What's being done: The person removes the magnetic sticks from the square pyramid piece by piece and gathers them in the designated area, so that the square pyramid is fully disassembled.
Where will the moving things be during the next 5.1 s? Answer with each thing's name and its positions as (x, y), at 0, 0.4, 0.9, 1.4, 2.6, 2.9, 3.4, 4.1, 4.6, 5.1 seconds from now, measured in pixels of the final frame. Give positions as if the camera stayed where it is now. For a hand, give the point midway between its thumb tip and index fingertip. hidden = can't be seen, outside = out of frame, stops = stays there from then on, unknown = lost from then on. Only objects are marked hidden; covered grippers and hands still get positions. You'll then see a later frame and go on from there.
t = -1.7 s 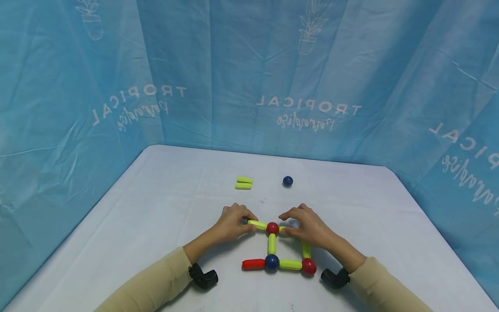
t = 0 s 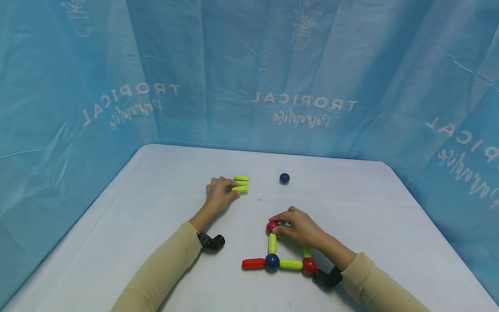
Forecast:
red magnetic stick: (253, 263) (253, 263) (253, 263) (253, 263) (253, 263) (252, 251) (252, 249) (231, 212) (238, 190) (240, 186)
dark blue magnetic ball: (272, 262) (272, 262) (272, 262) (272, 262) (272, 249) stops
left hand: (235, 189) (234, 184) (234, 182) (234, 182) (247, 248) (248, 251) (249, 249) (228, 213) (232, 190) (233, 185)
right hand: (266, 226) (266, 226) (267, 224) (269, 251) (264, 248) stops

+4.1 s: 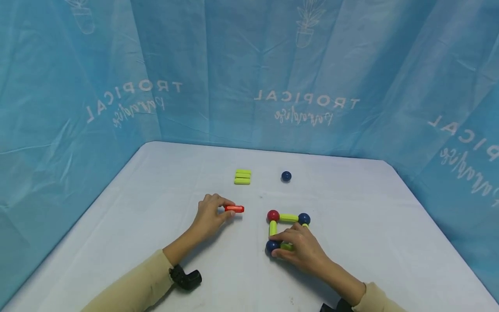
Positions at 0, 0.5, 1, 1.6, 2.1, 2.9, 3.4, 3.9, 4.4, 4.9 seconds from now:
red magnetic stick: (234, 208) (240, 187) (242, 183) stops
dark blue magnetic ball: (272, 248) (273, 247) (273, 247) (273, 247) (273, 247) (272, 247) (267, 245) (266, 249) (259, 242) (246, 227)
yellow-green magnetic stick: (273, 229) (273, 229) (273, 229) (273, 229) (273, 229) (273, 229) (270, 226) (268, 230) (266, 226) (260, 223)
red magnetic ball: hidden hidden hidden hidden (305, 249) (306, 249) (301, 249) (300, 250) (303, 250) (315, 255)
yellow-green magnetic stick: (286, 247) (286, 247) (286, 247) (286, 247) (290, 246) (289, 248) (284, 247) (283, 250) (286, 250) (297, 256)
left hand: (230, 210) (234, 187) (235, 183) (235, 180) (234, 180) (270, 243) (269, 245) (267, 249) (259, 241) (243, 227)
right hand: (266, 246) (266, 245) (265, 245) (269, 245) (281, 248) (284, 248) (279, 249) (279, 249) (283, 249) (293, 256)

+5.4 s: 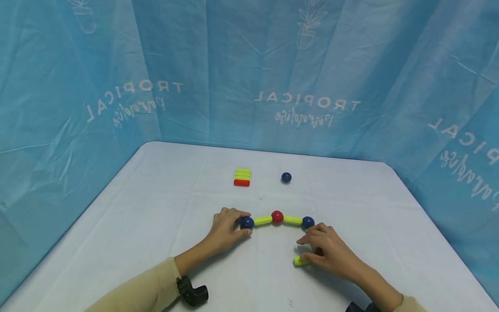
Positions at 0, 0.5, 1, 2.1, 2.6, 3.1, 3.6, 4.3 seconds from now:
dark blue magnetic ball: (246, 224) (251, 225) (250, 222) (247, 227) (239, 214) (268, 180) (273, 178) (272, 178)
red magnetic ball: (277, 218) (280, 219) (281, 224) (277, 227) (284, 224) stops
dark blue magnetic ball: (308, 223) (314, 223) (315, 228) (312, 229) (319, 229) (317, 229) (317, 229) hidden
yellow-green magnetic stick: (302, 261) (310, 261) (310, 269) (309, 270) (313, 268) stops
left hand: (246, 223) (249, 225) (248, 221) (247, 228) (240, 212) (265, 179) stops
right hand: (292, 249) (266, 219) (265, 224) (260, 228) (267, 226) (264, 228) (264, 228) (278, 227)

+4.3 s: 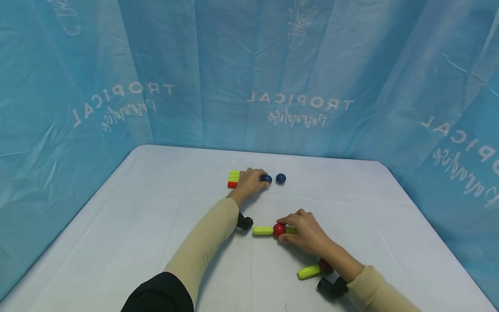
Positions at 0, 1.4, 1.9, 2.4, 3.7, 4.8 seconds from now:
yellow-green magnetic stick: (263, 231) (263, 229) (249, 221) (223, 195) (212, 174) (212, 174)
red magnetic ball: (279, 230) (279, 230) (279, 229) (279, 230) (279, 230) (269, 233)
red magnetic ball: (327, 266) (327, 266) (327, 266) (327, 266) (327, 266) (316, 270)
yellow-green magnetic stick: (309, 272) (309, 272) (309, 272) (309, 272) (309, 272) (298, 275)
left hand: (263, 179) (259, 230) (247, 223) (220, 196) (207, 173) (234, 203)
right hand: (272, 230) (273, 230) (273, 230) (273, 230) (281, 228) (284, 235)

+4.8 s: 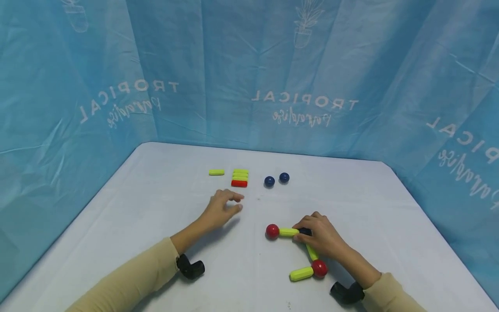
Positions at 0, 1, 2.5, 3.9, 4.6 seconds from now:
red magnetic ball: (272, 231) (263, 233) (261, 171) (261, 176) (261, 176)
yellow-green magnetic stick: (289, 232) (280, 233) (280, 234) (278, 235) (272, 235)
dark blue magnetic ball: (305, 232) (295, 233) (295, 233) (295, 233) (289, 234)
yellow-green magnetic stick: (313, 253) (303, 255) (303, 255) (303, 252) (299, 252)
red magnetic ball: (319, 269) (309, 270) stops
yellow-green magnetic stick: (301, 274) (291, 276) (290, 276) (294, 277) (295, 280)
left hand: (238, 201) (262, 233) (257, 171) (253, 174) (267, 236)
right hand: (288, 234) (275, 235) (276, 234) (286, 232) (279, 233)

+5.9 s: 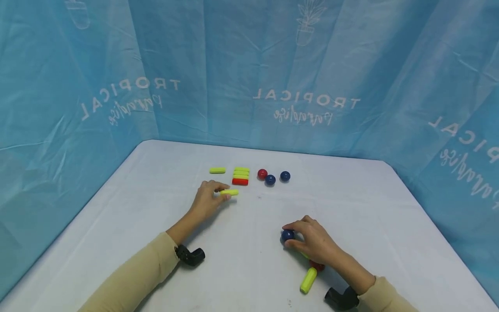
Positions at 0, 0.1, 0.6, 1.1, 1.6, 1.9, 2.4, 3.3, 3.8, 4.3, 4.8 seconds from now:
yellow-green magnetic stick: (229, 192) (222, 184) (215, 174) stops
dark blue magnetic ball: (288, 237) (288, 237) (287, 237) (284, 238) (285, 239) (274, 240) (264, 238) (260, 236) (272, 190) (280, 178) (278, 181)
yellow-green magnetic stick: (302, 254) (303, 254) (302, 254) (296, 247) (300, 248) (291, 243) (282, 240) stops
red magnetic ball: (317, 265) (317, 265) (317, 265) (317, 265) (311, 252) (307, 245) (296, 239) (297, 239) (298, 239) stops
yellow-green magnetic stick: (309, 280) (309, 280) (309, 280) (309, 280) (313, 280) (312, 268) (304, 263) stops
left hand: (226, 193) (218, 184) (210, 173) (210, 172) (210, 171) (209, 170) (257, 232) (261, 235) (271, 189) (277, 178) (276, 180)
right hand: (279, 235) (278, 235) (278, 236) (278, 238) (294, 251) (286, 242) (276, 240) (278, 240) (279, 240) stops

